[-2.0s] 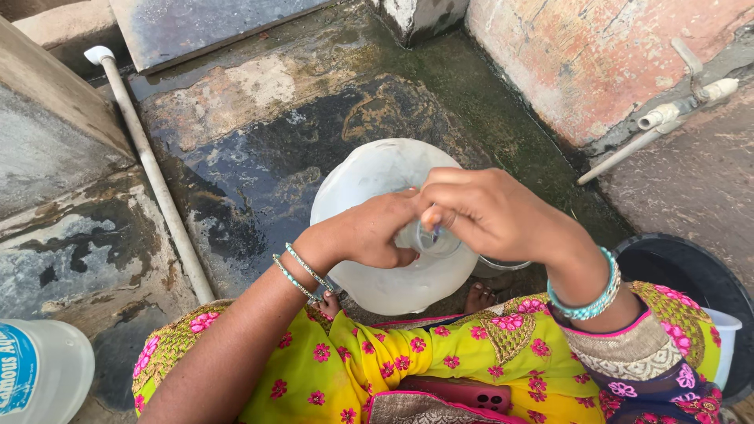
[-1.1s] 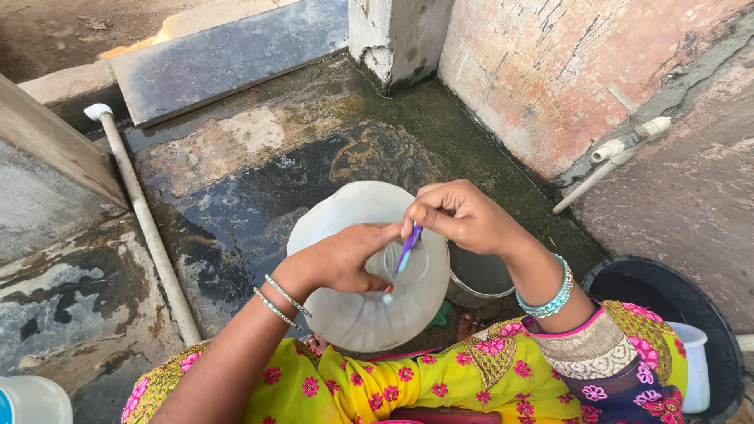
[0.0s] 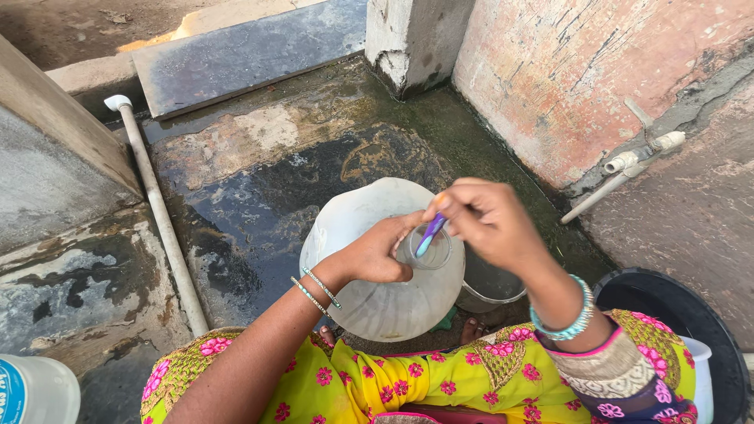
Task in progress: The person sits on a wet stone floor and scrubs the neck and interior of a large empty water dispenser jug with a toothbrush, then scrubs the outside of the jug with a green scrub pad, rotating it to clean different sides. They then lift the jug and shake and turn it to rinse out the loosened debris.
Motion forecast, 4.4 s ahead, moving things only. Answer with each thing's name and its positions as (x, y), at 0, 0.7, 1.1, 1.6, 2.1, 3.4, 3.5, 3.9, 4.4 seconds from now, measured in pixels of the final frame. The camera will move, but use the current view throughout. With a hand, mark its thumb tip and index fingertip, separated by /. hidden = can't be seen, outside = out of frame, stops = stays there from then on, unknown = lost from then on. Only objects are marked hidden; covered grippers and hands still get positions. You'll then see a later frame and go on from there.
large translucent water jug: (384, 260) (380, 256) (381, 257) (383, 259) (385, 262) (387, 253) (387, 246) (384, 246) (365, 256)
purple and teal toothbrush: (426, 241) (472, 223) (427, 239) (429, 251) (423, 260) (434, 236) (435, 234) hidden hidden
left hand: (407, 273)/(438, 214) (399, 263)/(428, 226) (406, 267)/(424, 231) (411, 271)/(427, 245) (408, 277)/(439, 240) (413, 277)/(431, 212) (429, 270)/(425, 201) (432, 253)/(419, 207) (406, 278)/(427, 234)
right hand: (439, 200)/(430, 215) (516, 182)/(492, 210) (429, 205)/(431, 225) (419, 219)/(432, 238) (420, 235)/(437, 248) (420, 232)/(428, 237) (454, 227)/(457, 239) (406, 228)/(419, 230) (396, 241)/(410, 243)

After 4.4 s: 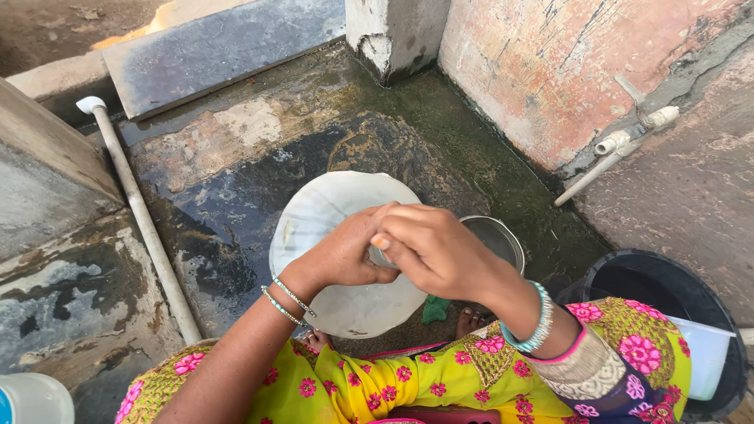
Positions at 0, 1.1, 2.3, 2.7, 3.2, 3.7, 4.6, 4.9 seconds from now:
large translucent water jug: (352, 254) (353, 253) (346, 252) (351, 248) (355, 244) (358, 236) (371, 230) (373, 235)
purple and teal toothbrush: hidden hidden hidden hidden (403, 247) (420, 239) (427, 238) (457, 222)
left hand: (395, 274)/(415, 227) (404, 277)/(423, 227) (386, 282)/(410, 225) (388, 275)/(415, 230) (395, 270)/(412, 225) (403, 256)/(409, 209) (396, 262)/(411, 211) (403, 267)/(413, 225)
right hand: (379, 240)/(395, 240) (386, 232)/(394, 234) (395, 233)/(406, 241) (396, 234)/(402, 236) (411, 231)/(416, 236) (437, 240)/(444, 248) (447, 246)/(458, 251) (392, 244)/(408, 238)

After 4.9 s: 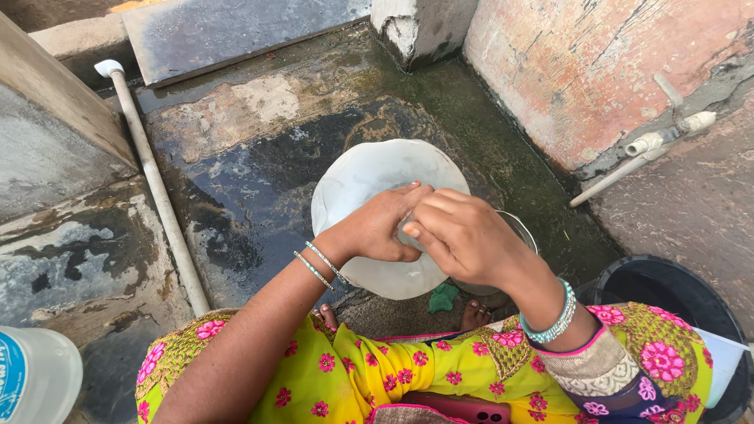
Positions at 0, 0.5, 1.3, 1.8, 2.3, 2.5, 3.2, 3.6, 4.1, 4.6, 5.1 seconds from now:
large translucent water jug: (390, 219) (360, 183) (352, 182) (339, 173) (344, 168) (349, 173) (355, 169) (361, 171) (359, 170) (353, 175) (322, 189)
purple and teal toothbrush: (480, 211) (515, 196) (478, 238) stops
green scrub pad: (443, 297) (443, 297) (451, 321) hidden hidden hidden hidden (516, 247) (509, 246) (418, 119) (358, 185)
left hand: (417, 253)/(431, 212) (401, 170)/(386, 137) (396, 185)/(381, 146) (384, 188)/(366, 145) (393, 186)/(372, 147) (407, 188)/(385, 147) (405, 159)/(384, 124) (415, 149)/(395, 115) (409, 148)/(389, 112) (390, 147)/(371, 122) (326, 145)/(318, 145)
right hand: (413, 227)/(428, 223) (529, 159)/(528, 177) (442, 297)/(439, 291) (372, 310)/(367, 298) (363, 310)/(360, 299) (350, 309)/(347, 297) (468, 254)/(472, 248) (505, 248)/(497, 230) (489, 236)/(500, 236) (437, 143)/(435, 128) (368, 192)/(370, 175)

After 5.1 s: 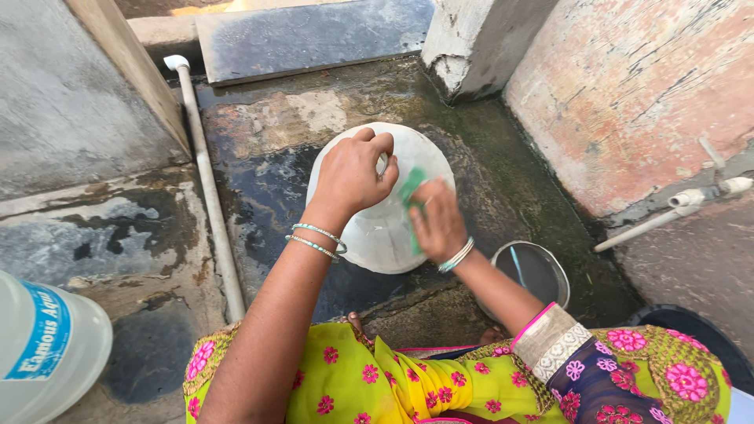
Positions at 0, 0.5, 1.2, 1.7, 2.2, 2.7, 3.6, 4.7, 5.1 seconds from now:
large translucent water jug: (379, 199) (364, 211) (371, 220) (369, 214) (376, 227) (353, 217) (332, 214) (335, 203) (340, 203)
green scrub pad: (412, 200) (356, 207) (376, 182) (415, 189) (425, 181) (386, 195) (400, 201) (397, 210) (445, 250)
left hand: (391, 159)/(383, 158) (343, 152)/(335, 158) (358, 152)/(350, 157) (331, 147)/(323, 153) (370, 162)/(360, 168) (304, 165)/(292, 169) (250, 157)/(236, 164) (259, 135)/(246, 146) (262, 142)/(250, 146)
right hand: (415, 209)/(419, 193) (363, 241)/(351, 208) (372, 195)/(366, 163) (419, 174)/(407, 163) (439, 165)/(410, 172) (405, 190)/(383, 164) (409, 204)/(396, 192) (410, 221)/(405, 191) (446, 241)/(437, 243)

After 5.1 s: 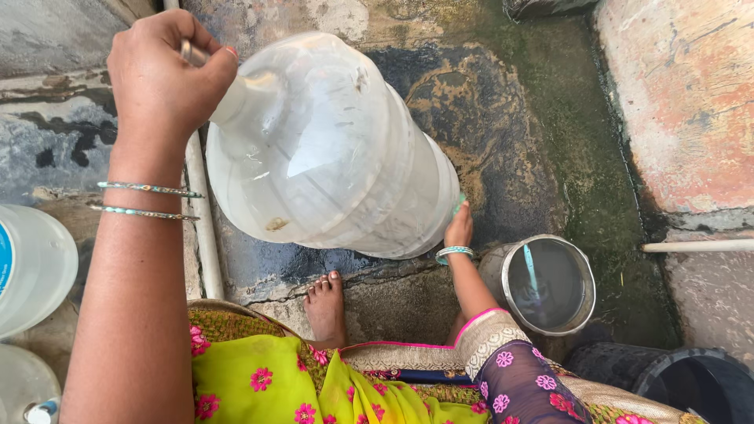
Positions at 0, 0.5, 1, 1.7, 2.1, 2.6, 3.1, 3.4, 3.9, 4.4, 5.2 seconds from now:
large translucent water jug: (328, 151) (342, 156) (341, 144) (343, 137) (369, 152) (365, 148) (360, 145) (350, 139) (334, 137) (323, 141) (331, 169)
green scrub pad: (459, 206) (462, 178) (433, 185) (379, 184) (427, 129) (408, 92) (326, 152) (431, 124) (342, 164) (454, 185) (387, 119)
left hand: (223, 55)/(208, 59) (259, 97)/(217, 54) (251, 73)/(208, 54) (260, 69)/(235, 63) (317, 79)/(296, 74) (356, 98)/(333, 71) (310, 76)/(296, 70) (269, 77)/(256, 73) (216, 86)/(193, 78) (181, 87)/(160, 92) (196, 83)/(188, 91)
right hand: (463, 197)/(454, 195) (476, 173)/(460, 165) (420, 201)/(442, 164) (370, 206)/(399, 152) (448, 137)/(442, 93) (405, 96)/(421, 49) (317, 194)/(313, 144) (445, 130)/(445, 102) (340, 188)/(358, 137) (464, 158)/(440, 160) (398, 145)/(391, 111)

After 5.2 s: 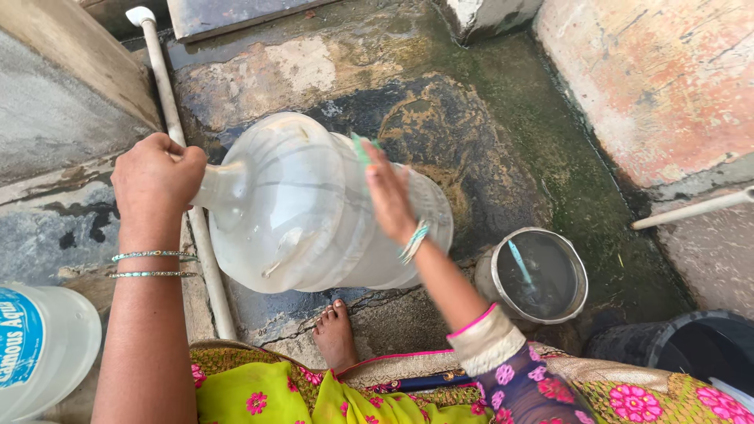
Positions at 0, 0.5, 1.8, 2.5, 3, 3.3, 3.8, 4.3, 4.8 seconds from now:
large translucent water jug: (320, 206) (314, 196) (333, 179) (357, 179) (362, 176) (352, 175) (340, 172) stops
green scrub pad: (362, 152) (444, 201) (351, 227) (346, 175) (330, 192) (396, 155) (371, 191) (377, 172) (374, 186)
left hand: (190, 152)/(184, 160) (187, 142)/(179, 151) (243, 126)/(217, 127) (303, 123)/(280, 119) (311, 110)/(289, 105) (299, 121)/(283, 114) (263, 118)/(252, 116) (262, 126)/(248, 123) (269, 129)/(255, 125)
right hand: (375, 173)/(365, 144) (443, 196)/(448, 175) (342, 251)/(353, 205) (334, 213)/(323, 178) (318, 242)/(317, 194) (404, 157)/(411, 115) (373, 197)/(386, 153) (355, 227)/(371, 156) (354, 244)/(375, 183)

